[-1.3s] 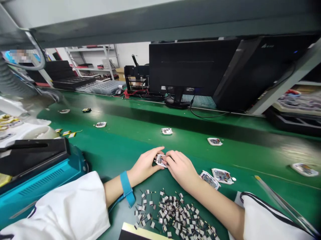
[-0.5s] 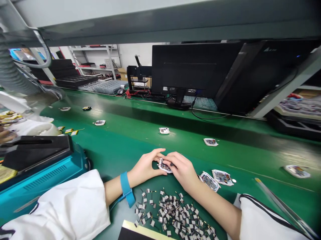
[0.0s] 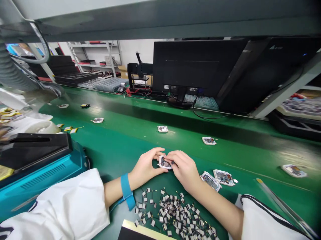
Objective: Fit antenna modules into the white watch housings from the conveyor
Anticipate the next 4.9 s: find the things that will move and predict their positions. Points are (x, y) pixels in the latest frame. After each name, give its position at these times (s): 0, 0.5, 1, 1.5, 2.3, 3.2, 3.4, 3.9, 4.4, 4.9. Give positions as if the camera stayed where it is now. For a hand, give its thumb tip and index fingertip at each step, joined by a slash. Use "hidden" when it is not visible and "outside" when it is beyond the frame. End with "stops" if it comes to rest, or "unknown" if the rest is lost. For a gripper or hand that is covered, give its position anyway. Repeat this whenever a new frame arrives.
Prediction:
white watch housing: (165, 163) (165, 163) (162, 163) (163, 163) (160, 165) (122, 125) stops
white watch housing: (162, 129) (162, 129) (162, 129) (162, 129) (162, 129) (149, 130) (154, 163) (156, 165) (158, 167) (158, 167)
left hand: (169, 171)/(165, 151) (170, 174)/(166, 153) (169, 173)/(165, 154) (166, 171)/(162, 153) (167, 174)/(165, 156) (135, 164)/(141, 165) (143, 190)/(151, 191) (143, 181)/(149, 180) (140, 180)/(149, 185) (142, 173)/(141, 172)
right hand: (170, 159)/(165, 160) (166, 159)/(168, 162) (166, 162)/(166, 164) (167, 161)/(161, 158) (162, 161)/(161, 160) (152, 133)/(153, 126) (161, 163)/(157, 153) (162, 170)/(159, 158) (160, 174)/(164, 162) (159, 177)/(163, 159)

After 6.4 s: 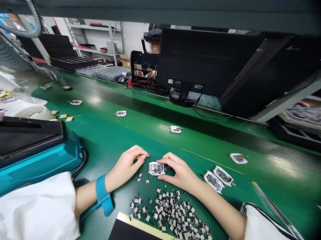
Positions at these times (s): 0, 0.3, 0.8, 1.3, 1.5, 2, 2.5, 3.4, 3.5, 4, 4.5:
white watch housing: (156, 169) (153, 166) (150, 166) (151, 165) stops
small antenna module: (147, 155) (151, 159) (144, 163) hidden hidden hidden hidden hidden hidden hidden hidden
left hand: (145, 156)/(148, 158) (151, 158)/(152, 160) (143, 164)/(146, 166) (149, 165)/(152, 165) (151, 168)/(153, 168) stops
right hand: (159, 177)/(157, 163) (153, 175)/(154, 161) (158, 167)/(155, 166) (154, 172)/(152, 158) (154, 171)/(152, 158) (154, 171)/(151, 160) stops

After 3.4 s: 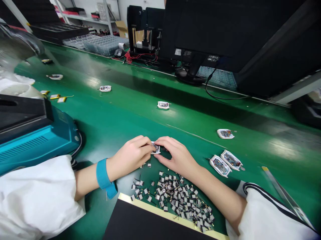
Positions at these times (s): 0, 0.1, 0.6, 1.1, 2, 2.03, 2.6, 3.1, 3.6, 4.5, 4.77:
white watch housing: (155, 148) (155, 148) (156, 148) (155, 148) (156, 148) (156, 148) (156, 148) (155, 147) (156, 148) (147, 142) (154, 147)
small black pressing tool: hidden hidden hidden hidden hidden hidden (173, 144) (164, 147) (162, 150) (183, 132) hidden
left hand: (154, 152)/(155, 152) (154, 152)/(155, 152) (154, 152)/(155, 152) (153, 152)/(155, 152) (153, 152)/(157, 150) (153, 152)/(157, 150) (152, 153)/(157, 150) (152, 152)/(153, 152) (150, 151)/(151, 153) (150, 149)/(151, 142) (150, 153)/(156, 139)
right hand: (157, 155)/(153, 145) (157, 155)/(153, 145) (157, 154)/(154, 145) (157, 155)/(154, 146) (157, 155)/(155, 144) (157, 155)/(155, 145) (169, 145)/(168, 145) (161, 148)/(162, 149) (160, 152)/(158, 153) (177, 134)/(177, 136) (163, 148)/(161, 144)

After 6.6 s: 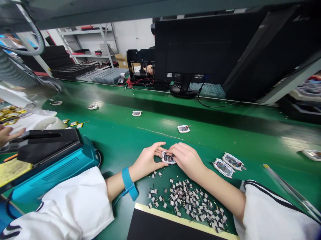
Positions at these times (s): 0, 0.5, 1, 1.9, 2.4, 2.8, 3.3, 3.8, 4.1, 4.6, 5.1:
white watch housing: (169, 158) (168, 158) (166, 158) (163, 161) (140, 123) (138, 120) stops
white watch housing: (137, 113) (137, 113) (137, 113) (137, 113) (137, 113) (123, 109) (162, 153) (162, 149) stops
white watch housing: (184, 129) (184, 129) (184, 129) (184, 129) (168, 128) (177, 149) (184, 152) (194, 153) (200, 153) stops
left hand: (169, 165)/(167, 144) (168, 167)/(166, 146) (169, 166)/(166, 146) (169, 167)/(166, 148) (140, 116)/(138, 112) (132, 108)/(129, 106) (161, 157)/(162, 141) (217, 164)/(224, 157) (236, 199)/(234, 196) (163, 183)/(159, 167) (161, 153)/(163, 153)
right hand: (171, 154)/(168, 155) (167, 153)/(169, 156) (171, 159)/(166, 154) (165, 156)/(164, 155) (170, 130)/(167, 124) (176, 152)/(173, 145) (182, 157)/(179, 146) (163, 129)/(164, 123) (161, 119)/(161, 120) (164, 158)/(165, 144) (175, 157)/(178, 146)

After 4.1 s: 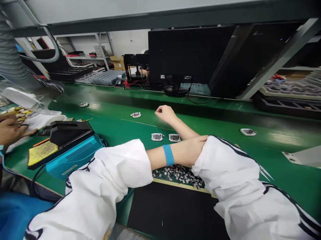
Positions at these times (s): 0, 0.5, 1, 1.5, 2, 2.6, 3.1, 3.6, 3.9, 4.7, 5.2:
left hand: (207, 161)/(207, 160) (158, 160)/(155, 149) (157, 138)/(158, 139) (156, 139)/(158, 139) (156, 141)/(158, 140) (156, 142)/(158, 141) stops
right hand: (156, 113)/(156, 114) (159, 142)/(159, 133) (168, 142)/(171, 135) (157, 143)/(156, 135) (158, 144)/(156, 136) (159, 144)/(157, 137) (159, 143)/(157, 137) (159, 144)/(157, 137) (159, 143)/(157, 137) (160, 136)/(159, 135) (159, 137)/(159, 137)

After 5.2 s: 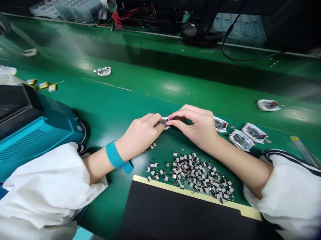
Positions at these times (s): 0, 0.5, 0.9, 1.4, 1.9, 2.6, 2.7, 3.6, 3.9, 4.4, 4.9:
white watch housing: (164, 123) (164, 123) (165, 123) (165, 123) (165, 123) (162, 117) (165, 119) (172, 122) (172, 122) (175, 127) (175, 125)
small black pressing tool: (176, 119) (175, 121) (177, 119) (175, 120) (177, 117) (193, 116) hidden hidden hidden hidden hidden
left hand: (161, 126)/(163, 127) (160, 126)/(164, 126) (161, 126)/(164, 127) (161, 126)/(164, 127) (161, 126)/(165, 127) (161, 124)/(165, 119) (161, 127)/(170, 115) (173, 129)/(178, 104) (174, 130)/(175, 105) (175, 134)/(177, 107) (175, 133)/(175, 110)
right hand: (168, 121)/(167, 122) (178, 125)/(167, 118) (174, 121)/(170, 121) (171, 122)/(172, 125) (170, 117)/(178, 124) (185, 117)/(185, 123) (187, 117)/(183, 122) (174, 122)/(175, 123) (177, 119)/(176, 122) (176, 121)/(171, 120) (177, 118)/(174, 118)

